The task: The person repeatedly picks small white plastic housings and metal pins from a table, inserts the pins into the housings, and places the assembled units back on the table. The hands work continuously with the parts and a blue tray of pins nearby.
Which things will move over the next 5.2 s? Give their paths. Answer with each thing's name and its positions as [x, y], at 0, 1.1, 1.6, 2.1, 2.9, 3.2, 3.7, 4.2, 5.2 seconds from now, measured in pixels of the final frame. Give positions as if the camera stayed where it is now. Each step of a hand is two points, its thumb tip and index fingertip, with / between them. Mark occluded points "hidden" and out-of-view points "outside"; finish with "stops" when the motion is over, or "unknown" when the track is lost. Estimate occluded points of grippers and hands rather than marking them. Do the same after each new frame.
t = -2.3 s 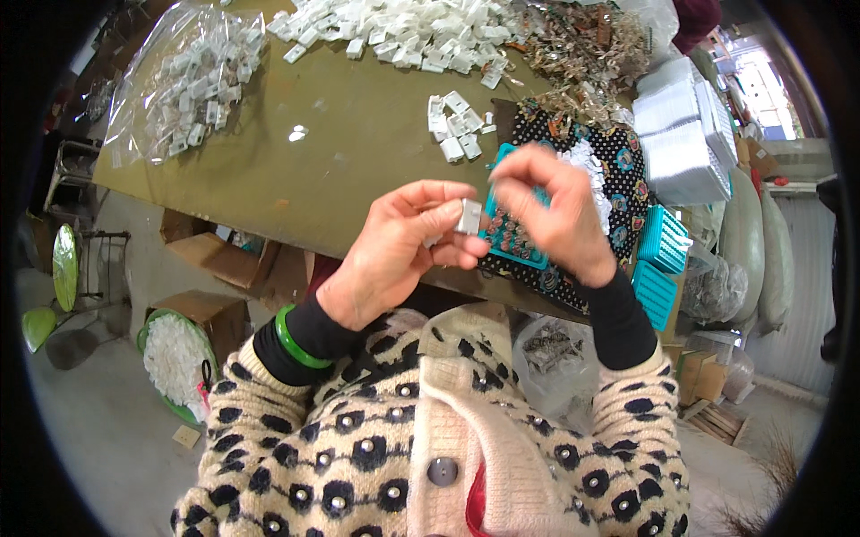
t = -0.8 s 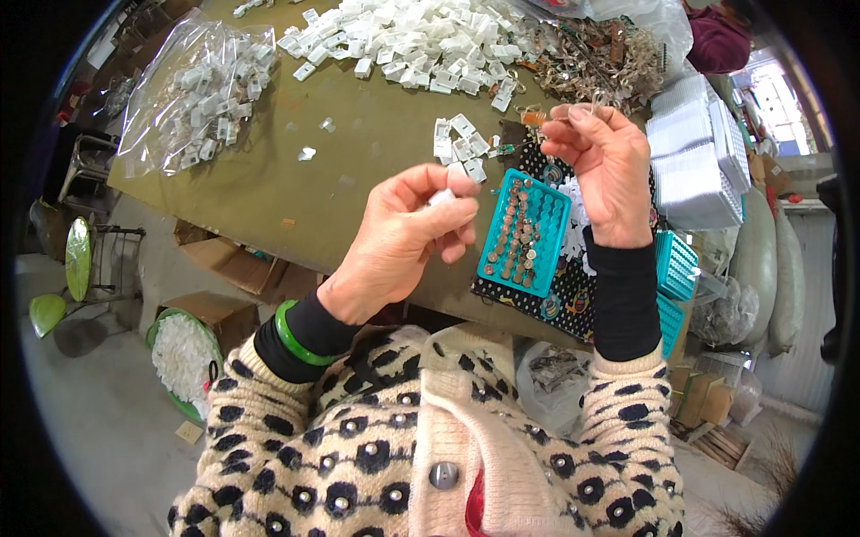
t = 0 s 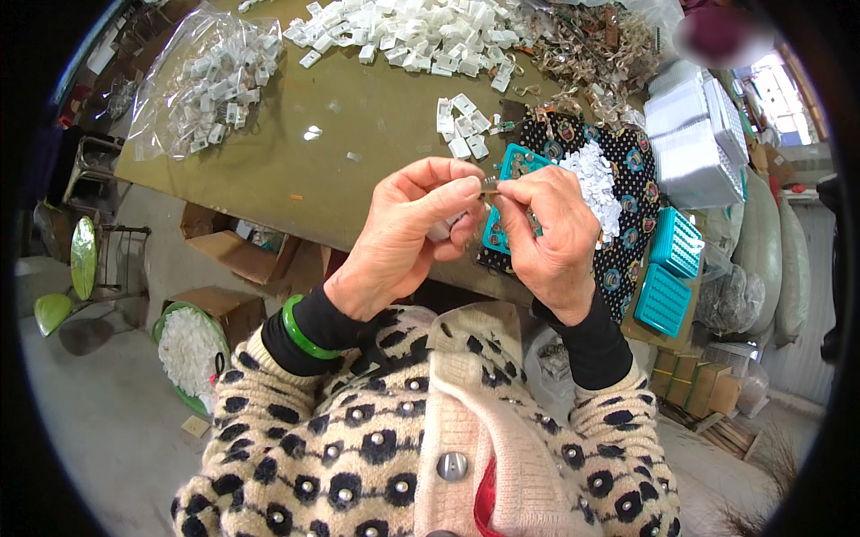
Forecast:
white plastic housing: [441, 228] hidden [346, 120] [407, 193] [399, 191] [399, 191] [403, 195] [415, 204] [431, 222]
white plastic housing: hidden hidden [381, 101] [449, 169] [446, 174] [443, 168] [443, 172] [450, 182] [465, 212]
small circuit board with coiled wire: [489, 189] [492, 211] [470, 176] [465, 182] [451, 189] [455, 186] [459, 188] [465, 205] [456, 221]
left hand: [470, 182]/[475, 182] [336, 46]/[322, 44] [379, 107]/[384, 90] [435, 183]/[439, 160] [440, 197]/[436, 168] [442, 190]/[440, 174] [443, 186]/[438, 180] [451, 198]/[444, 171] [457, 229]/[461, 212]
right hand: [505, 200]/[506, 190] [496, 223]/[499, 213] [477, 191]/[476, 180] [476, 193]/[481, 183] [466, 205]/[465, 199] [471, 207]/[476, 202] [474, 199]/[481, 200] [467, 224]/[465, 228] [552, 211]/[548, 198]

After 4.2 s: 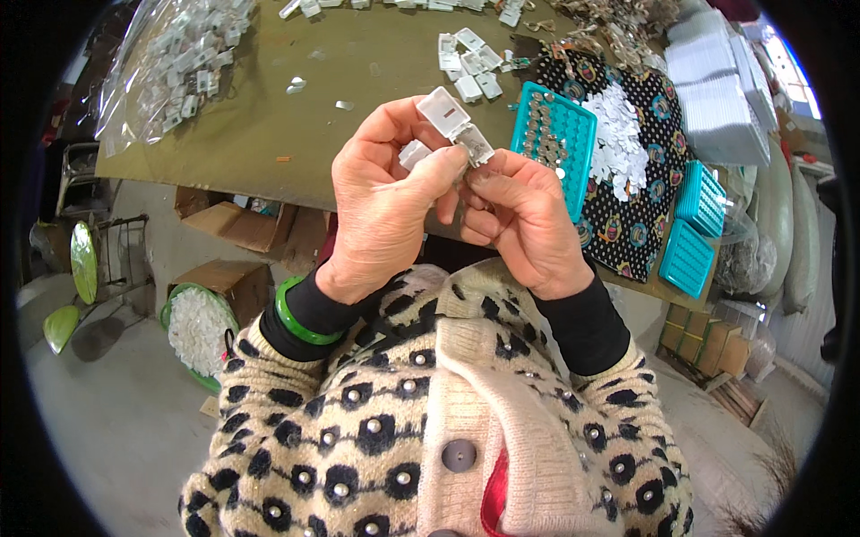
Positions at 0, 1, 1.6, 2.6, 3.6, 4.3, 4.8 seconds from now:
white plastic housing: [414, 154] [435, 174] [442, 168] [451, 171] [443, 206] [442, 190] [436, 166]
white plastic housing: [456, 125] [474, 160] [493, 148] [501, 149] [481, 153] [498, 129] [489, 131]
small circuit board with coiled wire: [474, 152] [465, 171] [488, 167] [493, 168] [478, 166] [494, 149] [484, 150]
left hand: [457, 144]/[447, 112] [467, 181]/[469, 160] [484, 173]/[485, 142] [498, 182]/[495, 153] [483, 166]/[478, 157] [479, 147]/[489, 129] [470, 151]/[483, 129]
right hand: [478, 174]/[476, 179] [573, 158]/[568, 143] [570, 158]/[569, 151] [512, 170]/[516, 161] [564, 102]/[553, 83] [558, 125]/[556, 114] [512, 147]/[518, 134]

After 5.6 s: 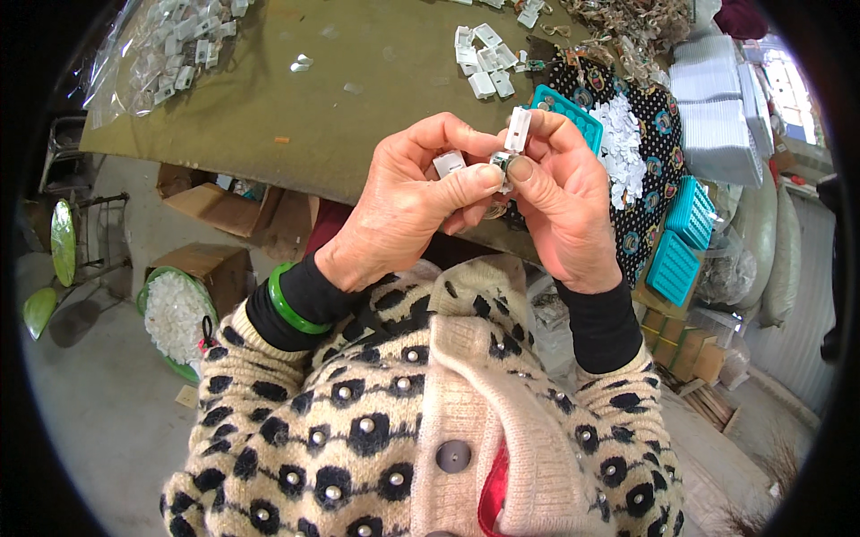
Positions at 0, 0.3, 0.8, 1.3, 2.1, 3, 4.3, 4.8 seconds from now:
white plastic housing: [449, 164] [467, 169] [476, 166] [467, 206] [442, 188] [448, 196] [442, 188] [448, 188]
white plastic housing: [512, 145] [525, 155] [532, 157] [513, 167] [478, 171] [489, 182] [489, 184] [499, 173]
small circuit board with coiled wire: [501, 164] [512, 169] [522, 169] hidden hidden hidden hidden hidden
small white insulating tab: hidden hidden hidden hidden hidden [593, 217] [500, 178] hidden
left hand: [495, 172]/[493, 153] [504, 165]/[503, 154] [513, 165]/[511, 155] [492, 153]/[501, 148] [469, 172]/[472, 151] [470, 169]/[486, 155] [480, 173]/[488, 163] [487, 158]/[497, 150]
right hand: [516, 156]/[514, 115] [541, 141]/[533, 112] [544, 146]/[543, 127] [500, 182]/[514, 144] [632, 209]/[629, 193] [595, 227]/[601, 221] [509, 185]/[516, 180] [535, 158]/[535, 157]

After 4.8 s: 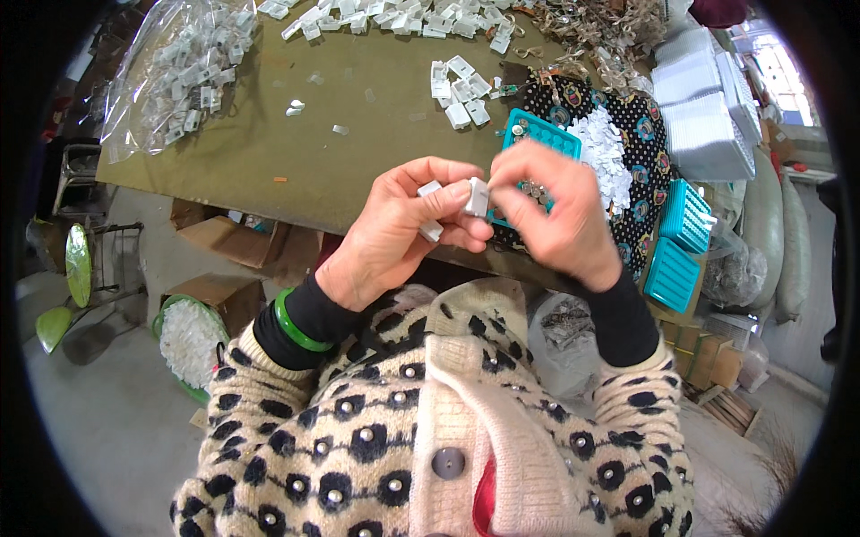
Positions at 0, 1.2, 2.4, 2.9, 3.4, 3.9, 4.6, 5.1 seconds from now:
white plastic housing: [476, 197] [448, 179] [329, 172] hidden hidden hidden hidden hidden
white plastic housing: hidden hidden hidden hidden hidden [492, 98] [443, 127] [446, 140]
small circuit board with coiled wire: [505, 90] [510, 99] [455, 183] [530, 186] [534, 179] [513, 142] [491, 160] [473, 160]
left hand: [463, 185]/[474, 176] [450, 151]/[461, 146] [381, 149]/[378, 135] [163, 24]/[162, 10] [464, 76]/[489, 66] [484, 107]/[491, 75] [452, 160]/[461, 118] [441, 172]/[448, 127]
right hand: [509, 180]/[508, 179] [515, 113]/[522, 78] [472, 189]/[475, 182] [540, 189]/[531, 179] [548, 191]/[542, 182] [522, 150]/[531, 134] [498, 172]/[505, 159] [488, 165]/[492, 156]

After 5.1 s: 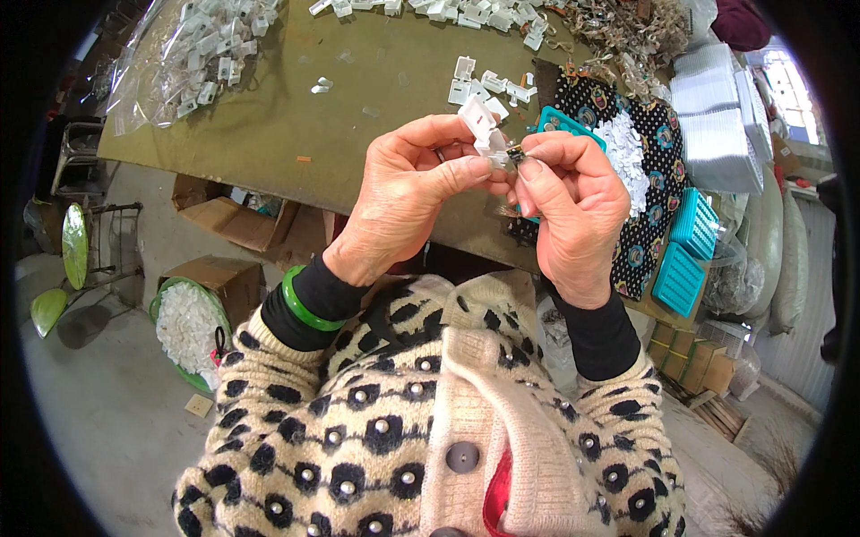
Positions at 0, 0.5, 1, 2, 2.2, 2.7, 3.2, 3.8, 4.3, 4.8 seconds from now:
white plastic housing: [485, 132] [493, 131] [498, 147] [480, 147] [484, 152] [487, 168] [482, 164] [486, 158] [494, 154] [498, 152]
small circuit board with coiled wire: [515, 154] [505, 163] [508, 160] [487, 167] [485, 172] [479, 176] [474, 172] [480, 167] [488, 170] [491, 166]
left hand: [480, 163]/[487, 119] [489, 170]/[484, 142] [504, 168]/[497, 151] [479, 171]/[477, 130] [474, 168]/[484, 147] [483, 186]/[488, 168] [477, 186]/[477, 167] [486, 174]/[484, 159] [489, 173]/[492, 149] [493, 177]/[494, 149]
right hand: [529, 161]/[532, 152] [518, 173]/[519, 163] [524, 186]/[533, 182] [502, 188]/[491, 187] [565, 150]/[560, 153] [556, 132]/[560, 133] [563, 138]/[559, 129] [554, 143]/[556, 137] [563, 139]/[547, 123] [556, 129]/[555, 124]

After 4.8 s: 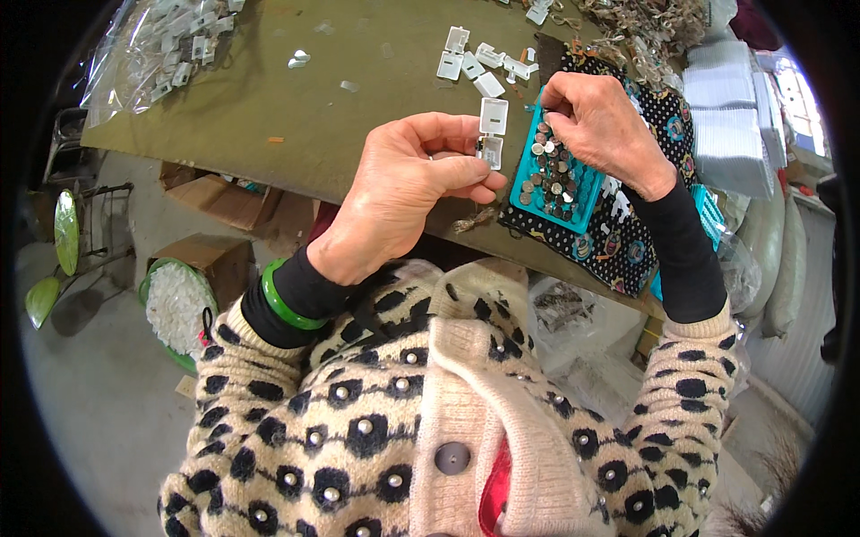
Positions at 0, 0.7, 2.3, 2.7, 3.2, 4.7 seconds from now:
white plastic housing: [492, 133] [502, 144] [524, 143] [524, 156] [506, 155] [537, 186]
small circuit board with coiled wire: [484, 148] [492, 162] [514, 159] [512, 171] [492, 169] [537, 183]
left hand: [484, 161]/[488, 129] [498, 174]/[494, 144] [500, 157]/[513, 137] [496, 178]/[505, 151] [481, 165]/[487, 151] [532, 191]/[534, 164]
right hand: [559, 110]/[557, 105] [509, 170]/[517, 161] [530, 161]/[541, 150] [525, 173]/[533, 154] [527, 144]/[526, 112] [579, 188]/[568, 189]

